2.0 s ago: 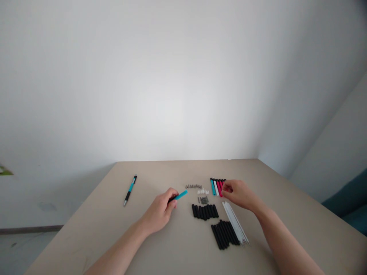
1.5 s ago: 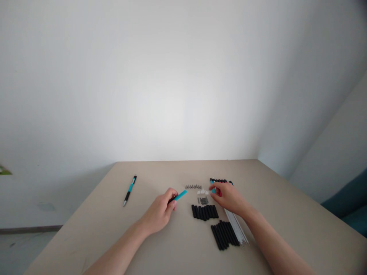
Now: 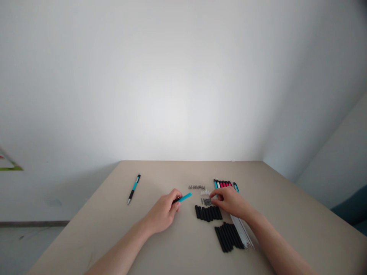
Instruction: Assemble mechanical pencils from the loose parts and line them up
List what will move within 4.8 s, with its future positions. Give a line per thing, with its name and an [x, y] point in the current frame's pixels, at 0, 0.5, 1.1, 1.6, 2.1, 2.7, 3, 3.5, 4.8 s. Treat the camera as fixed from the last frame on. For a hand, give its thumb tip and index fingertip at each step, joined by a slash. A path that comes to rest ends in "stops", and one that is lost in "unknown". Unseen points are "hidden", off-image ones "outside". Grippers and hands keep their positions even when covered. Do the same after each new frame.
teal pen barrel: [183, 199] [183, 199] [184, 200] [188, 201] [189, 204] [185, 197] [185, 197] [184, 200] [198, 234]
small white plastic piece: hidden hidden [211, 188] [197, 197] hidden hidden hidden hidden hidden
white refill tube: hidden hidden hidden hidden hidden hidden [241, 225] [240, 221] [213, 181]
left hand: [179, 203]/[181, 204] [179, 203]/[181, 205] [179, 204]/[182, 204] [182, 205]/[185, 206] [185, 208]/[187, 209] [183, 201]/[184, 204] [184, 202]/[184, 204] [184, 202]/[185, 206] [192, 239]/[199, 238]
right hand: [213, 200]/[210, 200] [214, 194]/[212, 197] [212, 188]/[213, 191] [197, 198]/[198, 200] [197, 202]/[197, 198] [240, 210]/[246, 215] [238, 209]/[243, 215] [234, 203]/[237, 206] [213, 184]/[212, 186]

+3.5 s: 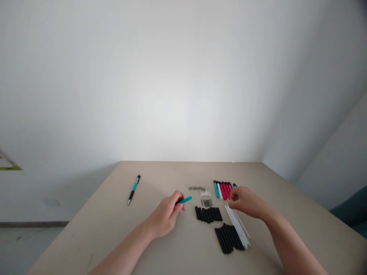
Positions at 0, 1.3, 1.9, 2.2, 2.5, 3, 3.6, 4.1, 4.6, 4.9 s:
teal pen barrel: [184, 201] [198, 235] [187, 207] [188, 208] [186, 204] [186, 204] [184, 208] hidden hidden hidden
white refill tube: [240, 222] [213, 182] [215, 191] [210, 196] [205, 195] [198, 197] [193, 205] [189, 200] stops
left hand: [184, 203]/[185, 206] [192, 240]/[199, 239] [183, 211]/[185, 213] [184, 212]/[186, 214] [185, 206]/[185, 209] [183, 208]/[187, 208] [187, 210]/[191, 212] [184, 203]/[184, 212] [184, 203]/[183, 211] [184, 203]/[182, 214]
right hand: [234, 204]/[237, 207] [213, 185]/[212, 187] [207, 196]/[204, 198] [202, 201]/[198, 205] [200, 204]/[196, 192] [204, 197]/[206, 200] [197, 203]/[198, 208] [212, 190]/[211, 192] [214, 198]/[211, 199] [213, 201]/[211, 201]

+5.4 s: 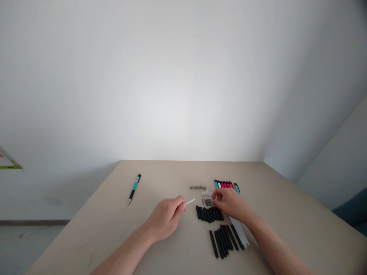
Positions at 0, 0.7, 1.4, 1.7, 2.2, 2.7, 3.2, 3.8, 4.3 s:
white refill tube: [190, 202] [192, 205] [188, 210] [189, 210] [192, 208] stops
small metal spring: hidden [202, 200] [196, 207] stops
left hand: [185, 204]/[183, 215] [186, 207]/[183, 217] [189, 212]/[189, 216] [189, 213]/[190, 217] [188, 210]/[186, 220] stops
right hand: [217, 200]/[213, 201] [203, 202]/[206, 204] [197, 208]/[201, 210] [195, 210]/[198, 211] [217, 199]/[215, 200] [232, 214]/[227, 213] [235, 226]/[237, 222] [235, 225]/[237, 227] [235, 224]/[235, 226]

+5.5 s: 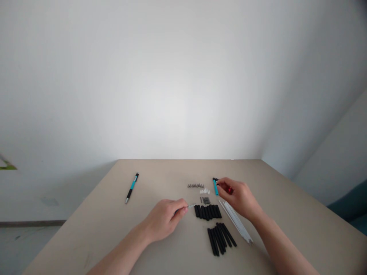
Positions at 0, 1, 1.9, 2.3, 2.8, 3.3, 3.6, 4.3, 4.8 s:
long black tube: [225, 187] [211, 195] [198, 207] [190, 210] [191, 208] [192, 207] [189, 209] stops
left hand: [186, 209]/[184, 218] [186, 208]/[183, 218] [187, 212]/[188, 216] [189, 214]/[189, 211] [187, 212]/[185, 217] [186, 209]/[186, 218] [186, 210]/[187, 216] [187, 215]/[186, 212] [189, 213]/[187, 218]
right hand: [219, 188]/[218, 189] [210, 196]/[207, 197] [199, 209]/[195, 209] [192, 214]/[191, 212] [190, 212]/[190, 210] [193, 210]/[192, 213] [192, 210]/[195, 217] stops

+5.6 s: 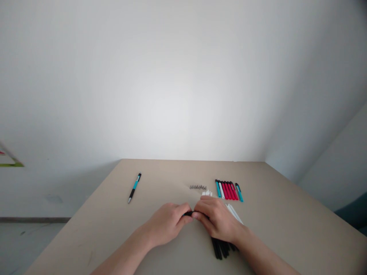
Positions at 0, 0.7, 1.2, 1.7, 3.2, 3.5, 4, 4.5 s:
long black tube: [190, 213] [189, 206] [188, 205] [186, 204] [186, 202] stops
long black tube: [215, 247] [215, 247] [213, 242] hidden [202, 230] [206, 242] [214, 248] [212, 245]
left hand: [191, 217]/[189, 221] [189, 208]/[187, 213] [189, 209]/[185, 215] [189, 207]/[185, 213] [186, 203]/[184, 209] [186, 202]/[184, 213] [186, 202]/[183, 213] [187, 203]/[186, 211]
right hand: [194, 215]/[198, 221] [214, 230]/[212, 221] [221, 264]/[212, 231] [215, 225]/[201, 213] [206, 232]/[203, 235] [212, 243]/[207, 251] [219, 245]/[210, 257] [206, 222]/[193, 202]

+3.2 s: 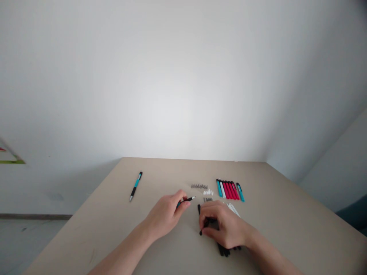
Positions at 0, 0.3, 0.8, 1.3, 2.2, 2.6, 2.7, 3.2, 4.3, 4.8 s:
long black tube: [204, 228] [208, 240] [215, 246] [213, 243] hidden hidden hidden hidden hidden hidden
short black rubber grip: [200, 210] [200, 210] [200, 210] [200, 211] [204, 192] [205, 195] [203, 195] [203, 197] [208, 191] [201, 196]
right hand: [207, 231]/[205, 234] [213, 242]/[208, 249] [220, 243]/[211, 255] [207, 221]/[194, 201] [207, 199]/[203, 186] [209, 197]/[203, 188] [208, 198]/[202, 190] [207, 199]/[202, 191] [210, 194]/[202, 191] [206, 196]/[202, 193]

